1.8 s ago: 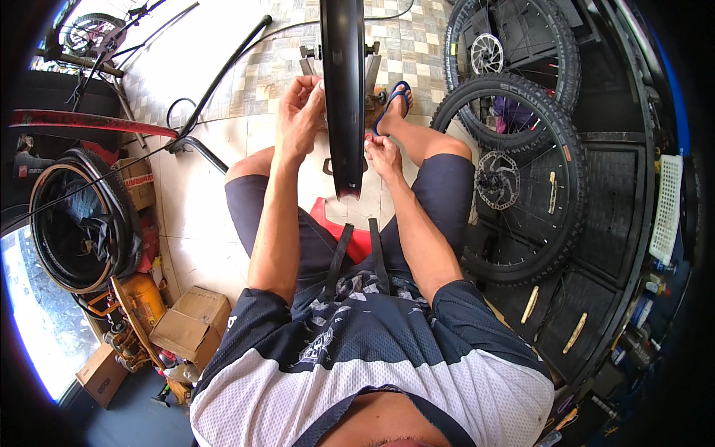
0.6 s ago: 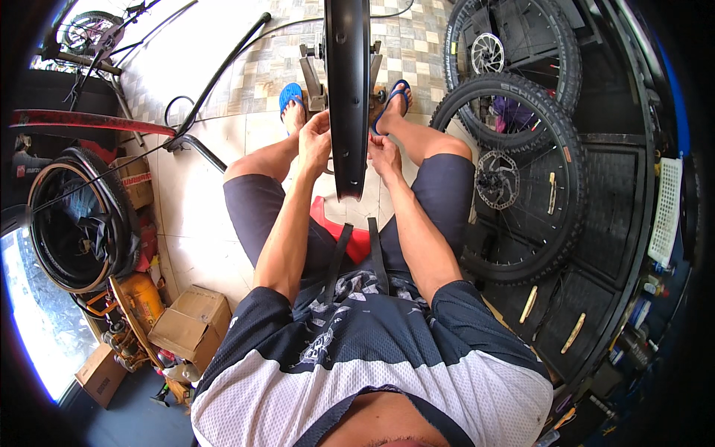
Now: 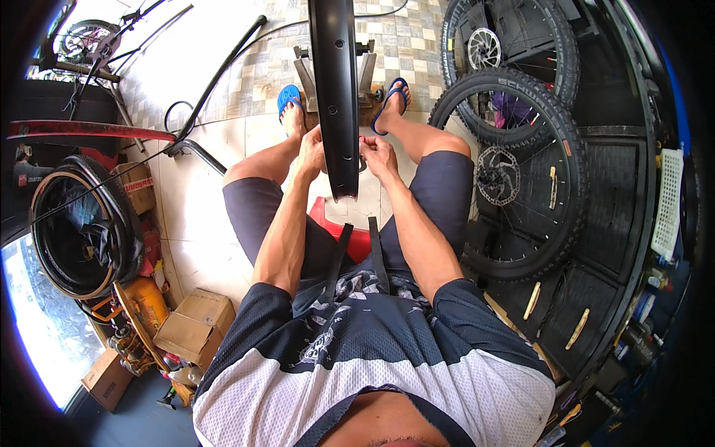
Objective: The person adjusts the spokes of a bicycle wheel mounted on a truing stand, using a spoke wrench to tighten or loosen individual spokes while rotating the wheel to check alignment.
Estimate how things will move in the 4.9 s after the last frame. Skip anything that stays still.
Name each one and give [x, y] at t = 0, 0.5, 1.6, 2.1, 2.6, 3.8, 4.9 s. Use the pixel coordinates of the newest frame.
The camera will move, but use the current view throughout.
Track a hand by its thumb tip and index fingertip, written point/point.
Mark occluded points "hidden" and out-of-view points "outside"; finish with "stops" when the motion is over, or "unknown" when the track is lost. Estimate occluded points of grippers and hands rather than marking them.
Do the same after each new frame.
black tireless bicycle wheel: [336, 78] [312, 69] [302, 67] [302, 68] [304, 72] [324, 81] [299, 69]
small red spoke wrench: [361, 142] [342, 150] [334, 151] [336, 158] [336, 156] [354, 151] [334, 152]
left hand: [339, 131]/[339, 130] [324, 128]/[330, 125] [323, 134]/[325, 131] [324, 135]/[327, 133] [325, 132]/[324, 126] [332, 139]/[332, 136] [330, 143]/[330, 142]
right hand: [359, 143]/[362, 144] [342, 154]/[346, 155] [331, 157]/[330, 155] [327, 161]/[340, 158] [332, 158]/[337, 155] [354, 148]/[356, 150] [334, 154]/[332, 159]

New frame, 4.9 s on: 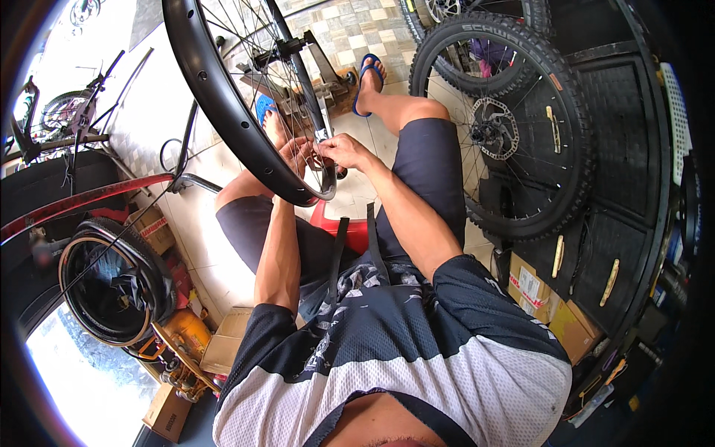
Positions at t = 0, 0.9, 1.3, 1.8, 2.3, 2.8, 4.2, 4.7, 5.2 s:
black tireless bicycle wheel: [257, 80] [260, 79] [259, 79] [257, 79] [258, 79] [261, 81] [302, 80] [279, 89] [279, 86]
small red spoke wrench: [316, 149] [317, 158] [317, 154] [316, 153] [317, 155] [322, 150] [349, 124] stops
left hand: [308, 142]/[310, 141] [305, 150]/[309, 147] [308, 144]/[311, 145] [307, 145]/[311, 144] [308, 144]/[307, 142] [312, 143]/[310, 142] [310, 138]/[304, 125] [257, 114]/[257, 105] [254, 126]/[254, 118]
right hand: [316, 151]/[317, 156] [316, 156]/[311, 164] [308, 163]/[316, 157] [305, 160]/[310, 152] [306, 165]/[313, 164] [321, 154]/[318, 155] [347, 127]/[349, 128] stops

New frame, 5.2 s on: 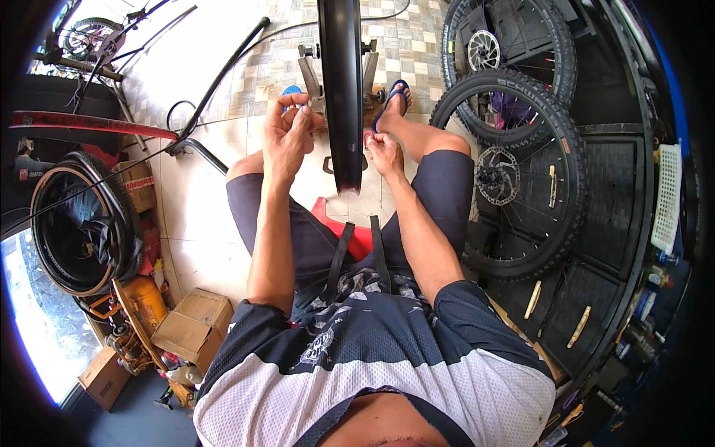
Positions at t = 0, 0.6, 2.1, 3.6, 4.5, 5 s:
black tireless bicycle wheel: [342, 78] [344, 78] [351, 115] [350, 77] [260, 51] [260, 51]
small red spoke wrench: [368, 136] [368, 136] [397, 130] [399, 128] hidden hidden
left hand: [305, 106]/[306, 99] [313, 116]/[313, 108] [305, 121]/[299, 122] [313, 121]/[312, 117] [256, 160]/[246, 144] [256, 157]/[244, 157]
right hand: [368, 141]/[370, 142] [368, 140]/[370, 142] [402, 130]/[400, 124] [403, 127]/[400, 120] [411, 68]/[408, 82] [369, 93]/[381, 107]

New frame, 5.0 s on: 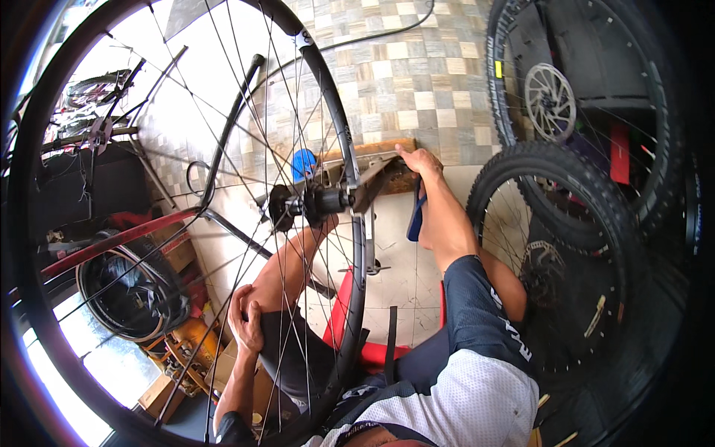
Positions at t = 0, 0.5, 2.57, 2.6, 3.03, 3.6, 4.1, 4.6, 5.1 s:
black tireless bicycle wheel: [207, 212] [207, 212] [346, 208] [345, 212] [319, 254] [323, 247] [317, 262] [326, 228] [307, 289]
small red spoke wrench: hidden hidden [415, 269] [416, 267] [413, 253] stops
left hand: [256, 302]/[248, 288] [258, 301]/[250, 288] [338, 236]/[347, 228] [335, 238]/[345, 231] [325, 271]/[317, 257] [295, 255]/[292, 242] [312, 274]/[321, 271] [318, 256]/[321, 246] [293, 283]/[303, 278]
right hand: [396, 147]/[415, 158] [399, 160]/[401, 156] [408, 276]/[409, 257] [409, 276]/[410, 258] [407, 260]/[407, 244] stops

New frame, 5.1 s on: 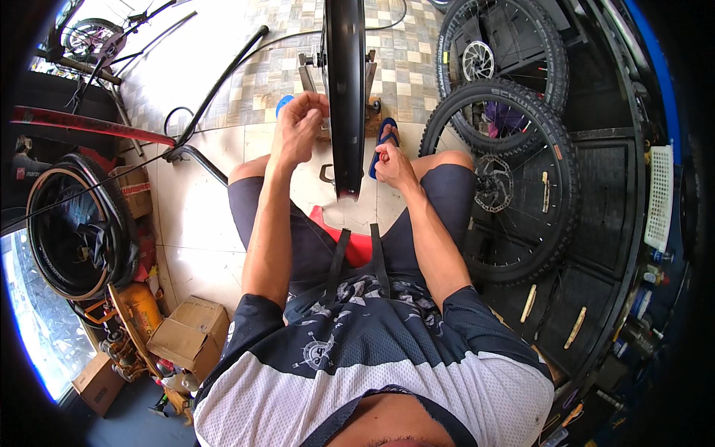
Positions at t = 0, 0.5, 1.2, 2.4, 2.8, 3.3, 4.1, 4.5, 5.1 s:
left hand: [317, 112]/[328, 105] [315, 129]/[319, 122] [324, 118]/[327, 114] [323, 131]/[321, 123] [323, 134]/[322, 127] [325, 133]/[323, 127] [315, 106]/[322, 108] [323, 125]/[323, 124] [326, 122]/[323, 119]

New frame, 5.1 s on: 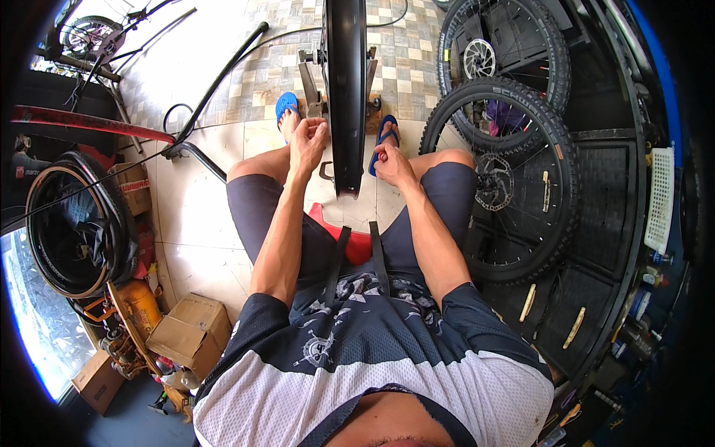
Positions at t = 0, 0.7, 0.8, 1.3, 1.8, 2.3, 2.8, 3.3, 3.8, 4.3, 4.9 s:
black tireless bicycle wheel: [346, 85] [348, 86] [348, 86] [346, 85] [325, 81] [306, 73] [307, 74] [299, 73] stops
small red spoke wrench: [381, 155] [381, 155] [381, 155] [381, 154] [377, 137] [364, 141] [358, 143] [337, 161] stops
left hand: [325, 119]/[323, 117] [326, 119]/[322, 120] [325, 119]/[322, 121] [325, 123]/[321, 124] [328, 138]/[330, 136] [331, 135]/[329, 151] [302, 94]/[297, 91] [335, 148]/[331, 151] [332, 149]/[324, 158] [333, 158]/[320, 165] [329, 159]/[319, 164]
right hand: [377, 163]/[378, 151] [377, 163]/[377, 151] [377, 162]/[377, 150] [377, 162]/[378, 151] [371, 139]/[370, 130] [370, 144]/[368, 137] [360, 147]/[364, 145] [339, 167]/[342, 163] [334, 172]/[333, 169] [328, 180]/[334, 159] [333, 176]/[338, 149]

